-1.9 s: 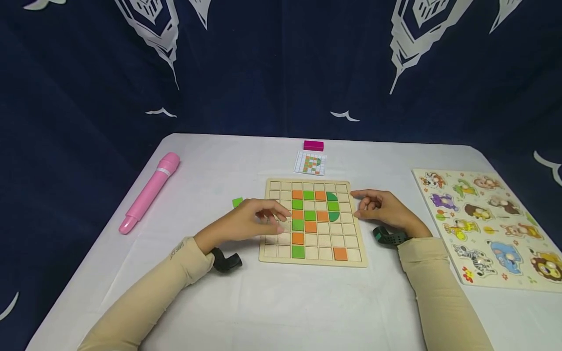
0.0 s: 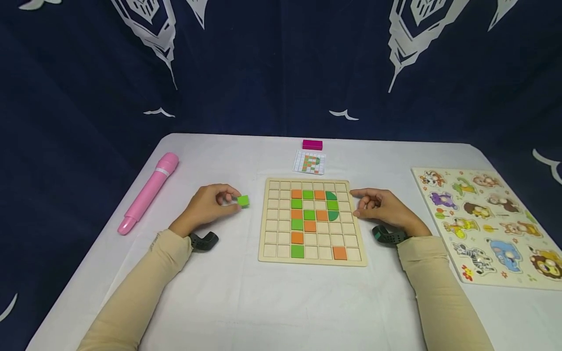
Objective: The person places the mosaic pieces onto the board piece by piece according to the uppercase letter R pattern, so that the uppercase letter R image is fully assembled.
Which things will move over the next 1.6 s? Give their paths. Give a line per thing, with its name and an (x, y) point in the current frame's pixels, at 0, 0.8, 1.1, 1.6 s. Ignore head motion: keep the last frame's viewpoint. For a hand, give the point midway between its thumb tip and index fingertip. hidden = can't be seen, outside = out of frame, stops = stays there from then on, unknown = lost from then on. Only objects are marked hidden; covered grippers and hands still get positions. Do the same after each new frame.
green square mosaic tile: (243, 201) (301, 227) (322, 236) (324, 238)
left hand: (245, 203) (304, 229) (322, 236) (325, 238)

